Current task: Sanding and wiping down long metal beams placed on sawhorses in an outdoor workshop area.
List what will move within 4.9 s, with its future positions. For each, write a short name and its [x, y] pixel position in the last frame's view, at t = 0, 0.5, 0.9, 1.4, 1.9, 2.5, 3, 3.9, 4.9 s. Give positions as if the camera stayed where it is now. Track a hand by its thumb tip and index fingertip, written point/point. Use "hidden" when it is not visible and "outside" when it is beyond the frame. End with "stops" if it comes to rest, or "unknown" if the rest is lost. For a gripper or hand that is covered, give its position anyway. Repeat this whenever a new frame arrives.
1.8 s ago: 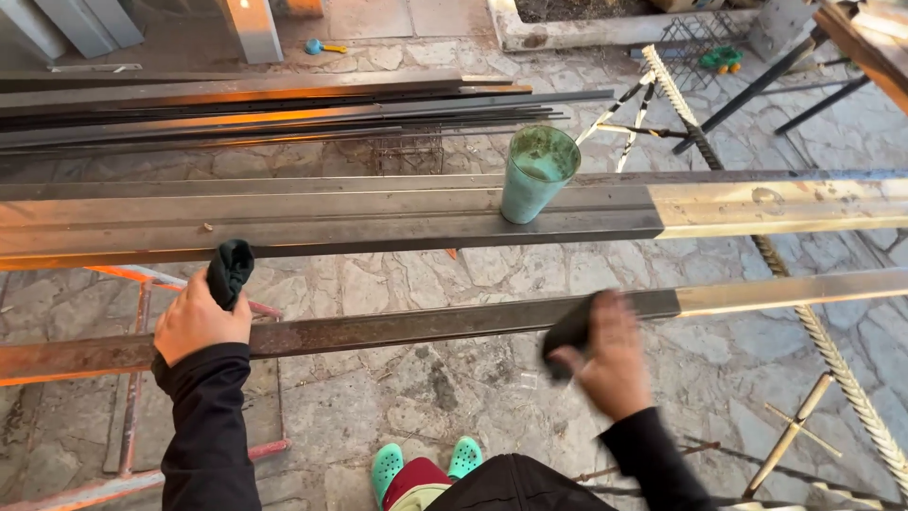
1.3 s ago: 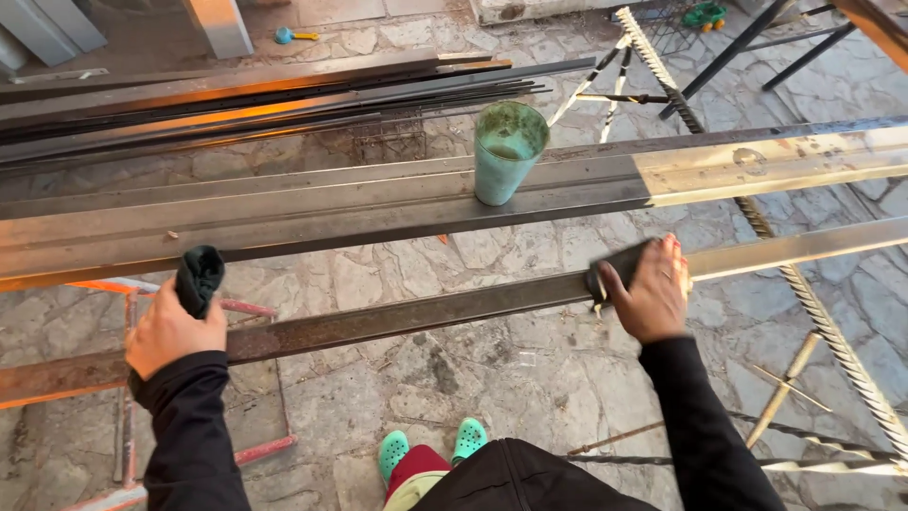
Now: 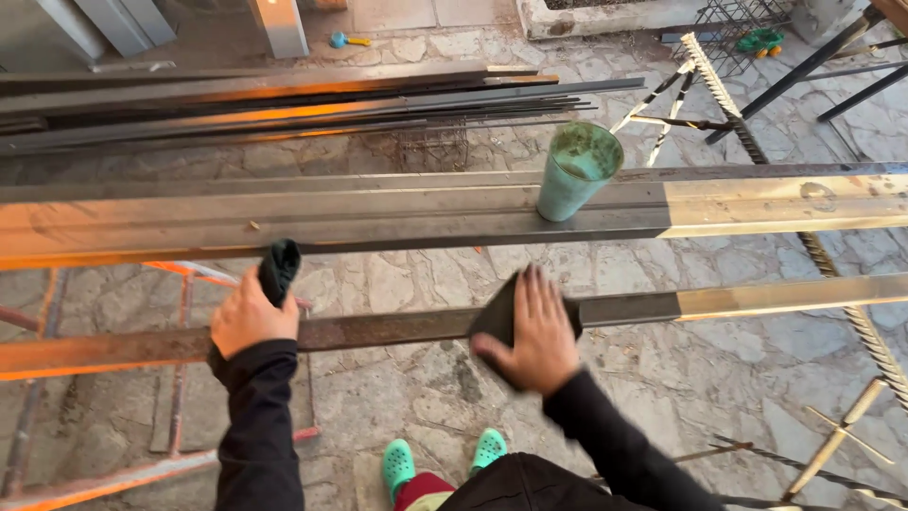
dark sandpaper sheet: [511, 324] [495, 338] [485, 334] [509, 313] [448, 321] [487, 327] [499, 308] [493, 338] [590, 308]
dark green rag: [278, 271] [290, 274] [294, 273] [295, 272] [298, 273] [298, 273] [294, 274] stops
left hand: [287, 297]/[256, 272] [297, 297]/[264, 270] [298, 296]/[268, 269] [301, 299]/[267, 269] [306, 303]/[269, 269] [305, 303]/[267, 267] [297, 297]/[265, 269] [295, 299]/[265, 269] [287, 300]/[262, 274]
right hand: [467, 346]/[518, 274] [459, 372]/[514, 300] [449, 367]/[508, 299] [471, 319]/[534, 276] [412, 327]/[472, 273] [458, 348]/[516, 290] [460, 306]/[522, 267] [446, 353]/[515, 291] [561, 299]/[618, 283]

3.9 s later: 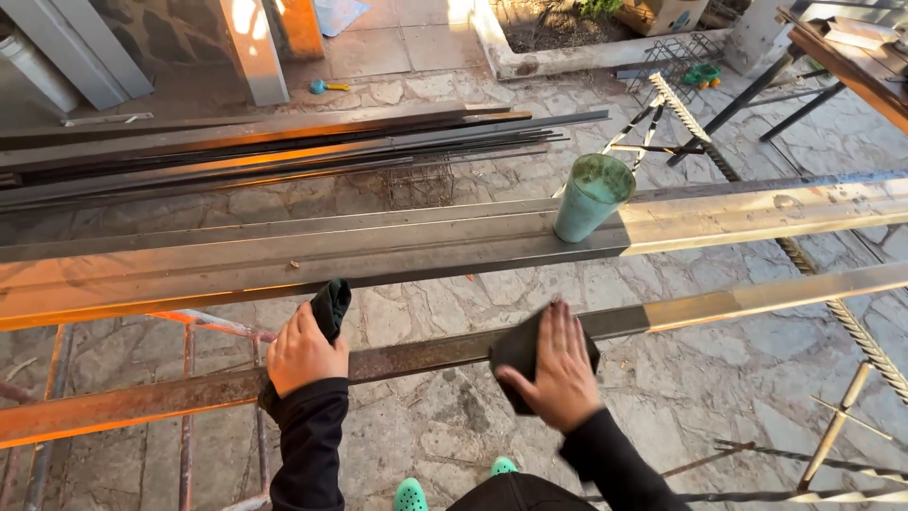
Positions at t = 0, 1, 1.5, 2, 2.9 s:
dark sandpaper sheet: [531, 355] [614, 319] [584, 326] [606, 342] [689, 304]
right hand: [488, 373]/[544, 309] [587, 313]/[635, 294] [555, 329]/[602, 281] [585, 370]/[630, 304] [675, 300]/[720, 279]

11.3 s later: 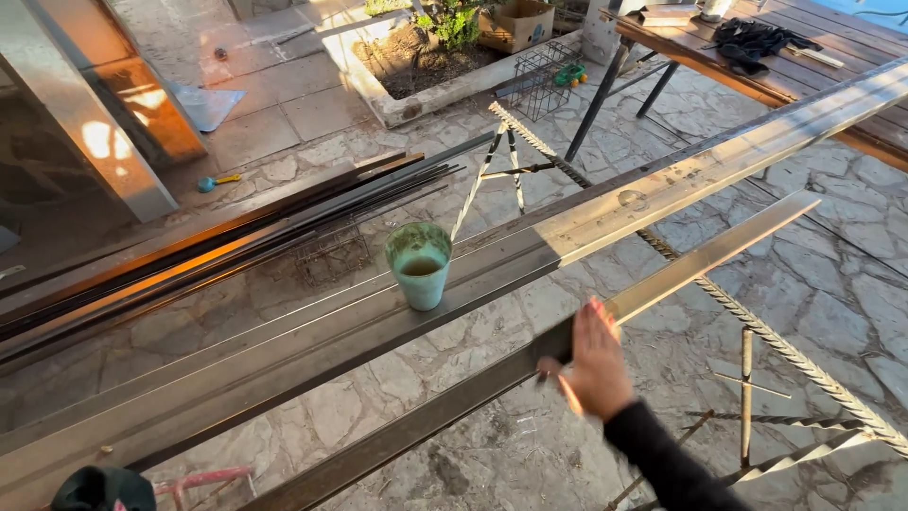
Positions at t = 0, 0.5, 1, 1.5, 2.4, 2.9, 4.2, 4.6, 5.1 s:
dark sandpaper sheet: [563, 342] [529, 345] [452, 417] [463, 403] [428, 409] [412, 447] [426, 409] [406, 439] [433, 434]
right hand: [537, 360]/[583, 305] [501, 357]/[541, 307] [423, 460]/[470, 368] [439, 430]/[485, 357] [393, 441]/[439, 360] [390, 499]/[425, 397] [394, 435]/[436, 358] [377, 475]/[421, 386] [411, 476]/[453, 389]

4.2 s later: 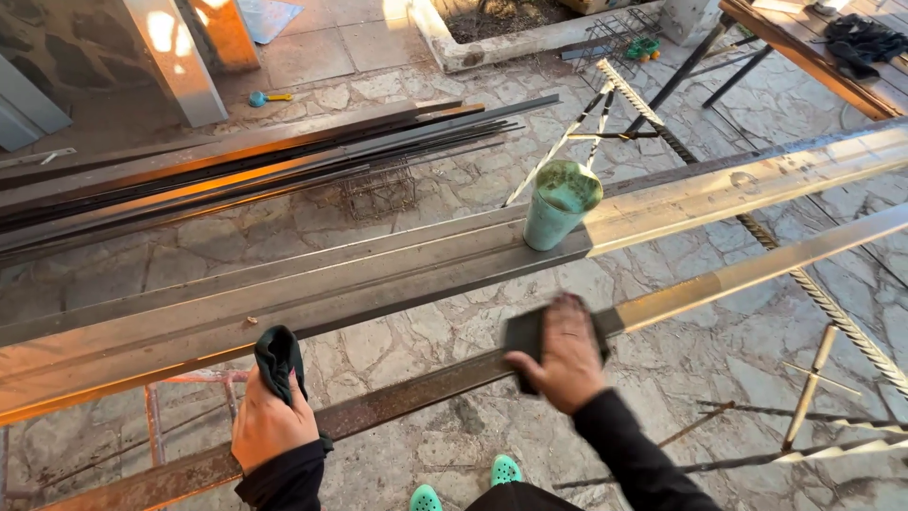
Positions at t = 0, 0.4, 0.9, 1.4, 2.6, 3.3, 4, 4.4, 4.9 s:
dark sandpaper sheet: [539, 338] [519, 361] [549, 360] [542, 368] [570, 355] [597, 343] [622, 320] [605, 335] [656, 303]
left hand: [287, 373]/[262, 363] [289, 373]/[263, 364] [292, 373]/[263, 363] [291, 374]/[262, 360] [284, 371]/[256, 369] [281, 371]/[252, 372] stops
right hand: [507, 355]/[552, 294] [489, 387]/[536, 316] [525, 393]/[572, 324] [523, 403]/[562, 329] [553, 396]/[593, 320] [578, 381]/[624, 311] [598, 343]/[643, 288] [585, 373]/[628, 301] [635, 314]/[682, 277]

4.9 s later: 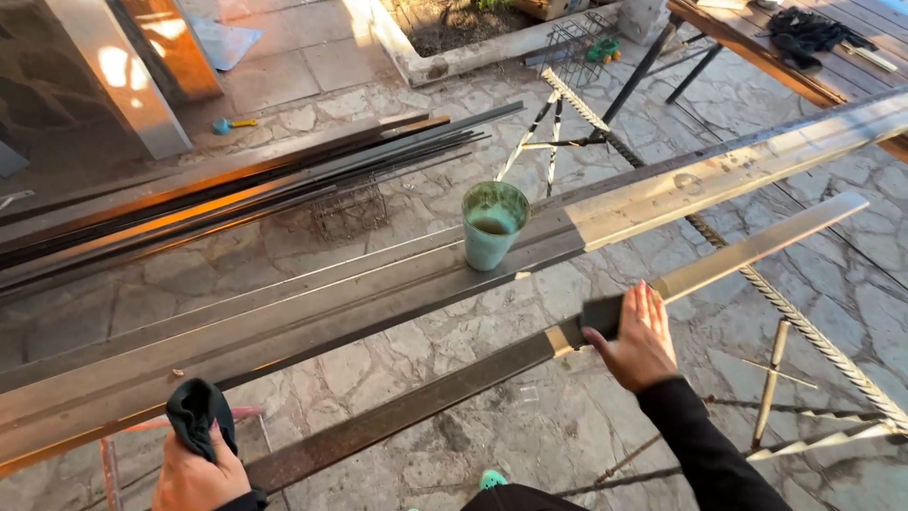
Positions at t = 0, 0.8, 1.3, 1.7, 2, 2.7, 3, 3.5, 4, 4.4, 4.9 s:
dark sandpaper sheet: [606, 317] [550, 354] [472, 400] [535, 353] [461, 409] [531, 354] [535, 352] [535, 350] [456, 409] [548, 352] [514, 365]
dark green rag: [199, 416] [210, 418] [211, 418] [214, 419] [220, 418] stops
left hand: [211, 419]/[186, 432] [220, 426]/[190, 423] [222, 428]/[189, 423] [223, 429]/[196, 422] [229, 430]/[200, 422] stops
right hand: [585, 330]/[630, 287] [528, 378]/[570, 322] [453, 442]/[489, 359] [504, 380]/[540, 333] [463, 423]/[487, 358] [512, 372]/[550, 327] [525, 377]/[554, 331] [505, 375]/[533, 331] [455, 431]/[490, 353] [518, 375]/[545, 334] [498, 399]/[519, 346]

